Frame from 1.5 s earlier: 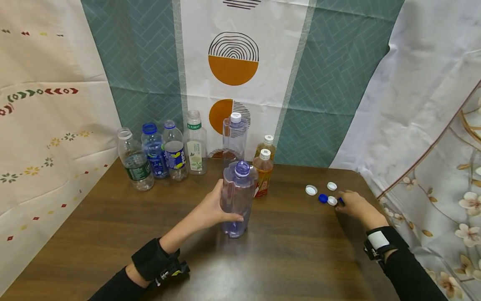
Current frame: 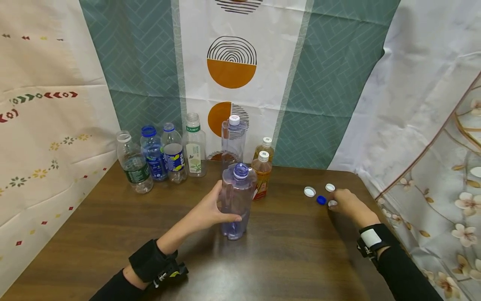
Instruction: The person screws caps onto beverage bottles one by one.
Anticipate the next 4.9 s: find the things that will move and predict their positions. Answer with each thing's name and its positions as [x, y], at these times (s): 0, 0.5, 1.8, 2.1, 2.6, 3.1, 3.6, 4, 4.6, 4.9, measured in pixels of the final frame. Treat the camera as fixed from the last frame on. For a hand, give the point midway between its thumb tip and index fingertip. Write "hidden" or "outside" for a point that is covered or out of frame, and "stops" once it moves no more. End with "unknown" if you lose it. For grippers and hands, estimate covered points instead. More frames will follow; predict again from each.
white bottle cap with red print: [332, 203] [322, 195] [268, 177] [259, 171] [247, 164] [242, 167] [242, 168] stops
right hand: [328, 207] [317, 197] [264, 177] [255, 171] [244, 168] [237, 171] [235, 172] [241, 170] [235, 171] [235, 171]

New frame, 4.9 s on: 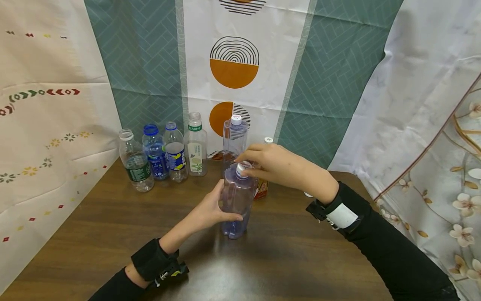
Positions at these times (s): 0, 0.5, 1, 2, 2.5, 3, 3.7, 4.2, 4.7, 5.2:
right hand: [238, 170] [241, 173] [238, 170] [239, 171] [237, 168] [239, 172] [238, 172] [250, 174] [265, 203] [265, 213]

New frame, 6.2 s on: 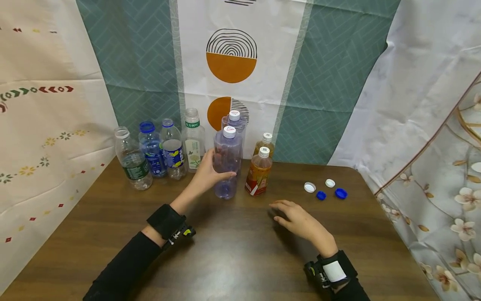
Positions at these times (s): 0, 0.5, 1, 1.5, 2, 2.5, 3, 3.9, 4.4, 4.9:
clear water bottle with dark green label: [133, 160] [133, 160] [133, 160] [133, 160] [133, 160] [136, 162] [145, 166] [208, 197] [236, 206] [242, 214]
left hand: [225, 161] [228, 161] [206, 167] [137, 184] [125, 164] [131, 161] [143, 166] [206, 196] [235, 208] [241, 215]

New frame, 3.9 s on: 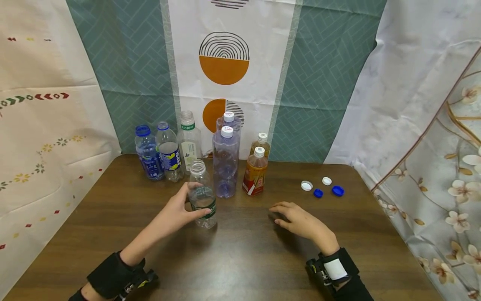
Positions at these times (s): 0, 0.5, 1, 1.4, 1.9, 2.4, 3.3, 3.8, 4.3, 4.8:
clear water bottle with dark green label: [202, 196] [231, 205] [237, 212] stops
white bottle cap with green logo: [326, 181] [326, 181] [326, 181] [326, 181] [325, 180] [324, 182] [319, 182] [301, 175] [278, 183] [255, 185]
left hand: [202, 197] [231, 207] [238, 214] stops
right hand: [271, 216] [272, 217] [274, 213] [301, 186] [322, 178] [321, 184] [316, 183] [299, 173] [274, 182] [250, 186]

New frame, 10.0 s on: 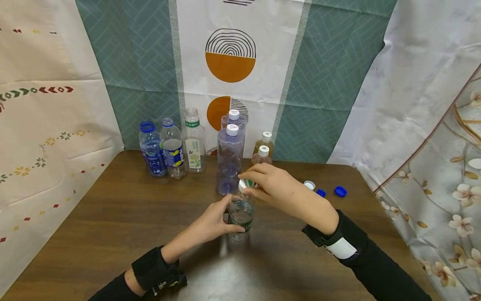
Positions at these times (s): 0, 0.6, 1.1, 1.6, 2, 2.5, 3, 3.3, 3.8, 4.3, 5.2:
clear water bottle with dark green label: [242, 212] [241, 212] [241, 212] [242, 213] [242, 212] [243, 212] [229, 194] [219, 184] stops
white bottle cap with green logo: [247, 185] [246, 188] [246, 186] [246, 188] [247, 186] [247, 186] [230, 169] [219, 157] [217, 154] [222, 158] [221, 157]
left hand: [241, 216] [241, 216] [241, 216] [242, 216] [242, 216] [241, 217] [228, 199] [220, 188] [218, 186] [220, 187] [205, 191]
right hand: [240, 187] [243, 189] [241, 188] [242, 189] [252, 191] [268, 206] [274, 212] stops

